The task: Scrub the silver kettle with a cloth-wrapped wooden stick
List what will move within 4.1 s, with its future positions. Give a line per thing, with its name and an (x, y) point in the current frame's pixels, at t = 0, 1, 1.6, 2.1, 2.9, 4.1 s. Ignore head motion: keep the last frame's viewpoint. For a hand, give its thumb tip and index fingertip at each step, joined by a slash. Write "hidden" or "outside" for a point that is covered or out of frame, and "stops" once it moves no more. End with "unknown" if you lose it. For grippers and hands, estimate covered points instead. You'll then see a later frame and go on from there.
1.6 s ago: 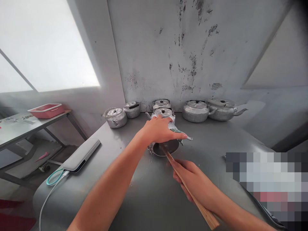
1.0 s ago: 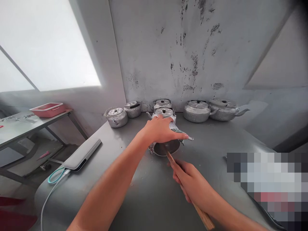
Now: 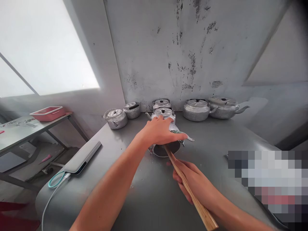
left hand: (191, 136)/(174, 121) (190, 134)/(173, 121) (191, 134)/(172, 121) (183, 140)/(175, 123) (183, 140)/(174, 124) (186, 148)/(176, 125)
right hand: (175, 157)/(171, 165) (174, 159)/(171, 171) (178, 159)/(176, 170) (176, 158)/(176, 174) (172, 160)/(171, 173) (174, 161)/(176, 177)

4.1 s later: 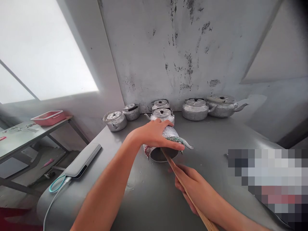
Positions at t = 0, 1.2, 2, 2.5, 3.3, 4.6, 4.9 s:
right hand: (173, 162)/(175, 178) (173, 162)/(171, 173) (176, 160)/(178, 179) (177, 165)/(178, 180) (175, 173)/(173, 191) (175, 168)/(177, 185) (175, 164)/(176, 180)

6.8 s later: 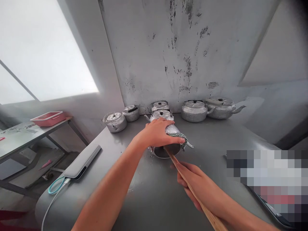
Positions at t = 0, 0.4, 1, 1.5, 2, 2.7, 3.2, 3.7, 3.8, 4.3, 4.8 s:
left hand: (187, 141)/(176, 123) (186, 143)/(176, 123) (185, 139)/(175, 123) (189, 142)/(177, 124) (190, 146)/(180, 127) (194, 151)/(182, 129) (195, 153)/(182, 129) (195, 152)/(182, 129) stops
right hand: (176, 161)/(175, 173) (179, 159)/(179, 173) (175, 161)/(174, 172) (176, 158)/(177, 173) (180, 163)/(183, 179) (181, 168)/(180, 181) (183, 176)/(180, 192) (182, 175)/(180, 189) (183, 177)/(181, 192) (180, 177)/(182, 193) (179, 178)/(183, 193)

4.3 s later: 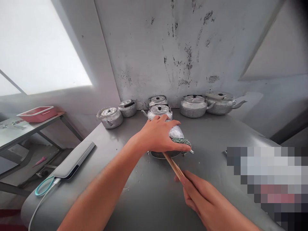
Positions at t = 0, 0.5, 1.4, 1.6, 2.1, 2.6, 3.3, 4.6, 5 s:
left hand: (194, 150)/(181, 125) (194, 150)/(181, 124) (193, 149)/(180, 124) (194, 149)/(181, 125) (192, 149)/(181, 125) (193, 149)/(181, 125) (192, 148)/(180, 124) (187, 144)/(175, 126) (186, 142)/(174, 125)
right hand: (179, 177)/(181, 193) (178, 178)/(182, 194) (176, 179)/(186, 198) (179, 177)/(183, 195) (182, 176)/(182, 195) (183, 176)/(178, 188) (183, 172)/(183, 192) (182, 178)/(181, 191) (179, 170)/(178, 185)

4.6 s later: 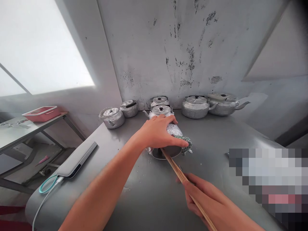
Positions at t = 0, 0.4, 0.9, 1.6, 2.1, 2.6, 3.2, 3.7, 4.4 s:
wooden stick: (189, 191) (189, 189) (191, 191) (194, 191) (194, 190) (195, 191) (190, 191) (189, 190) (191, 182)
left hand: (189, 145)/(177, 126) (188, 143)/(176, 126) (190, 143)/(178, 125) (191, 143)/(178, 125) (192, 144)/(179, 126) (194, 147)/(181, 128) (194, 150)/(182, 129) (194, 152)/(183, 130) (192, 149)/(181, 128)
right hand: (184, 179)/(183, 192) (181, 171)/(179, 186) (176, 164)/(175, 177) (177, 161)/(187, 182) (177, 161)/(181, 178) (177, 161)/(181, 176) (181, 171)/(180, 185) (183, 177)/(183, 195) (181, 171)/(189, 189)

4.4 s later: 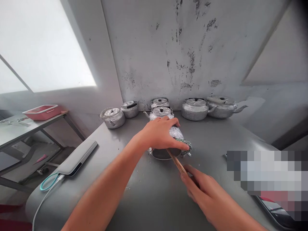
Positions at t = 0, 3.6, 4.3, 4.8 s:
wooden stick: (189, 182) (195, 190) (190, 190) (193, 193)
left hand: (191, 149)/(180, 129) (188, 148)/(178, 129) (189, 151)/(181, 130) (184, 146)/(174, 128)

